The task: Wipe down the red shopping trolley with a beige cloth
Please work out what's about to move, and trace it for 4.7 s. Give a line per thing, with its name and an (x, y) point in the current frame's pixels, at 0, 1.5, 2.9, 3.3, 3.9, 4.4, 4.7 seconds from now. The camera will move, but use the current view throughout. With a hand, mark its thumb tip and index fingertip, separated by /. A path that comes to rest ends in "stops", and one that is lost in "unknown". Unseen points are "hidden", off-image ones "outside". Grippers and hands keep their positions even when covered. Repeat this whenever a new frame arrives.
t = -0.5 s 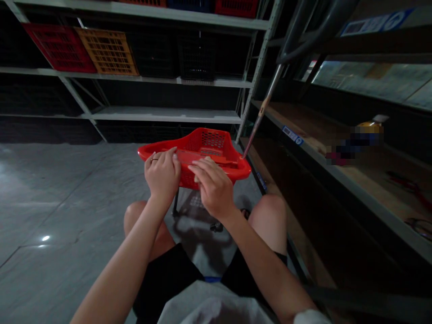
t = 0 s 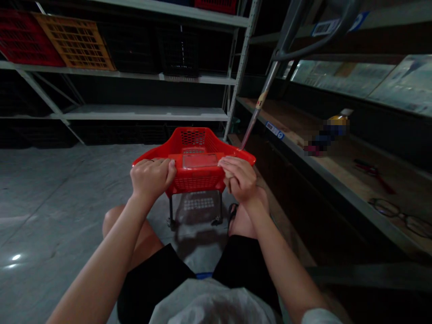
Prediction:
red shopping trolley: (194, 165) (193, 161) (192, 160) (190, 161) (173, 156) (168, 162) (166, 163)
beige cloth: (227, 177) (226, 165) (209, 177) (233, 152) (202, 157) (222, 132) (208, 153)
left hand: (171, 161)/(167, 172) (171, 164)/(170, 171) (179, 164)/(178, 167) (152, 155)/(154, 167) (178, 164)/(180, 177) (223, 179)/(213, 178) (222, 178)/(211, 176)
right hand: (230, 173)/(216, 167) (224, 159)/(211, 152) (213, 175)/(205, 162) (239, 150)/(235, 144) (202, 151)/(197, 148) (225, 129)/(219, 131) (210, 150)/(205, 155)

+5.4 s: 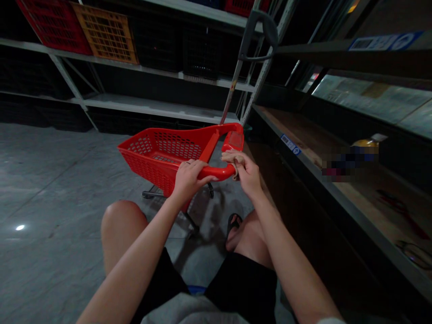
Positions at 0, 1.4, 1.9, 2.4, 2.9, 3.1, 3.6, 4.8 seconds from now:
red shopping trolley: (178, 162) (176, 162) (179, 158) (185, 156) (189, 153) (190, 152) (188, 156) (189, 156)
beige cloth: (232, 163) (221, 168) (199, 198) (213, 173) (216, 169) (218, 168) (229, 155) (148, 196)
left hand: (216, 175)/(207, 169) (192, 170)/(189, 169) (195, 169)/(193, 165) (200, 168)/(199, 163) (207, 165)/(204, 161) (206, 167)/(207, 160) (170, 167)/(167, 172) (149, 169)/(145, 181)
right hand: (234, 156)/(225, 156) (199, 170)/(190, 162) (200, 204)/(193, 195) (215, 178)/(213, 169) unknown

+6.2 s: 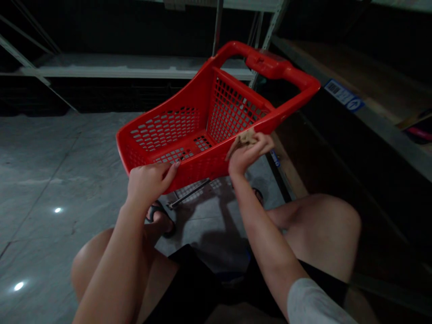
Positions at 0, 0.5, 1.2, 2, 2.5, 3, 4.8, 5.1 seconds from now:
red shopping trolley: (203, 131) (202, 130) (201, 129) (200, 129) (202, 130) (203, 129) (194, 127) (199, 126)
beige cloth: (246, 141) (244, 148) (240, 157) (253, 148) (233, 161) hidden (164, 185) (202, 158)
left hand: (176, 165)/(167, 175) (176, 164)/(168, 173) (177, 163)/(170, 172) (177, 165)/(170, 173) (175, 164)/(170, 172) (169, 164)/(166, 175) (145, 162)/(148, 179) (167, 157)/(169, 159)

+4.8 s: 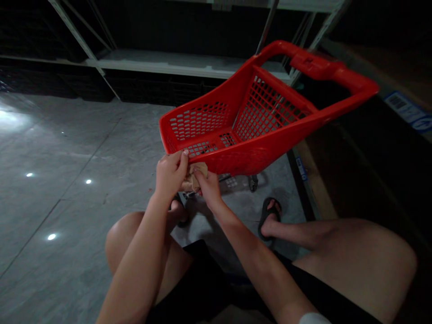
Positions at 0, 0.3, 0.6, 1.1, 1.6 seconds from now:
red shopping trolley: (236, 126) (241, 126) (234, 133) (233, 143) (245, 161)
beige cloth: (194, 176) (236, 157) (285, 134) (321, 133) (298, 133)
left hand: (186, 151)/(184, 167) (206, 150)/(205, 153) (253, 145)/(254, 138) (257, 151)/(246, 149) (287, 184)/(280, 177)

